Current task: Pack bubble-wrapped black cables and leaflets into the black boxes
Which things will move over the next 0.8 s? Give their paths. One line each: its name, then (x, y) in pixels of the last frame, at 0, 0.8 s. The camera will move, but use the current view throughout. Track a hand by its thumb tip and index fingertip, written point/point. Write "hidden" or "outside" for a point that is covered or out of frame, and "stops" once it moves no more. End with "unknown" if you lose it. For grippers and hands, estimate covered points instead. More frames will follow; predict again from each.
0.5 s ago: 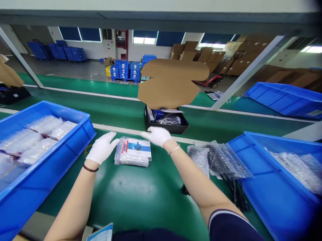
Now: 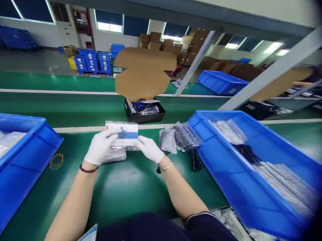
bagged blue and white leaflet: (122, 133) (141, 153)
bubble-wrapped black cable: (168, 141) (150, 131)
left hand: (117, 135)/(120, 132) (135, 137)/(142, 143)
right hand: (136, 142)/(135, 140) (156, 137)/(148, 133)

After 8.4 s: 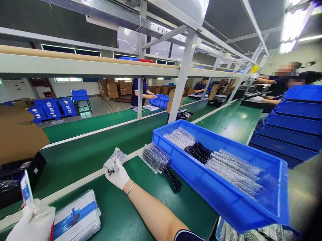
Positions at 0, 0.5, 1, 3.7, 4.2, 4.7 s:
right hand: (117, 159)/(109, 163) (114, 159)/(109, 160) (113, 159)/(108, 161) (71, 161)/(74, 156) (82, 158)/(86, 154) (88, 203)/(93, 196)

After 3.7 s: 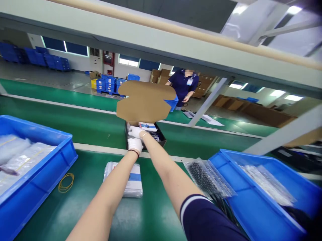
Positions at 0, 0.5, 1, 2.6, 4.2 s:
bagged blue and white leaflet: (132, 175) (132, 175) (132, 177) (135, 150) hidden
bubble-wrapped black cable: hidden hidden hidden (202, 173) (139, 153)
left hand: (142, 146)/(138, 141) (153, 163)/(149, 154) (127, 160)/(121, 146) (120, 151)/(121, 144) unknown
right hand: (127, 133)/(128, 130) (137, 135)/(139, 133) (136, 173)/(139, 170) (201, 177)/(207, 176) (147, 159)/(146, 158)

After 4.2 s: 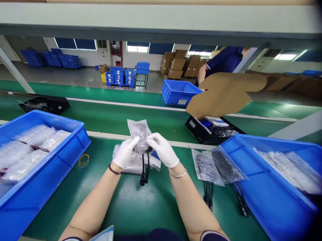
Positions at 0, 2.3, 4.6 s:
bubble-wrapped black cable: (140, 136) (129, 145) (170, 127)
right hand: (147, 141)/(147, 140) (138, 153)/(139, 135) (164, 133)/(164, 133)

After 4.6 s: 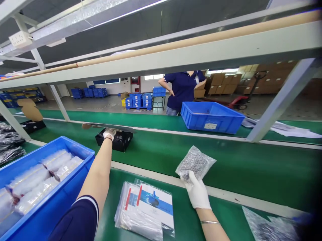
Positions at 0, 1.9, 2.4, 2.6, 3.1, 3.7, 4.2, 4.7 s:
bubble-wrapped black cable: (195, 165) (127, 140) hidden hidden hidden hidden hidden hidden
bagged blue and white leaflet: (155, 202) (155, 202) (155, 202) (155, 202) (155, 202) (154, 198) (148, 174) (174, 226)
bubble-wrapped black cable: (264, 228) (264, 228) (264, 228) (264, 228) (264, 228) (264, 228) outside outside
black box with cardboard lid: (116, 140) (141, 154) (148, 154) (152, 154) (160, 153) outside stops
left hand: (117, 129)/(115, 129) (146, 152)/(137, 148) unknown
right hand: (185, 173)/(187, 171) (132, 125)/(130, 130) unknown

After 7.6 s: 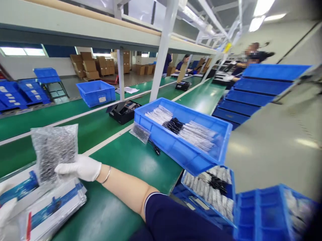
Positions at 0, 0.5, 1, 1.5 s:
bagged blue and white leaflet: hidden hidden (88, 179) (119, 183)
bubble-wrapped black cable: (55, 153) (85, 142) (102, 136) (100, 138)

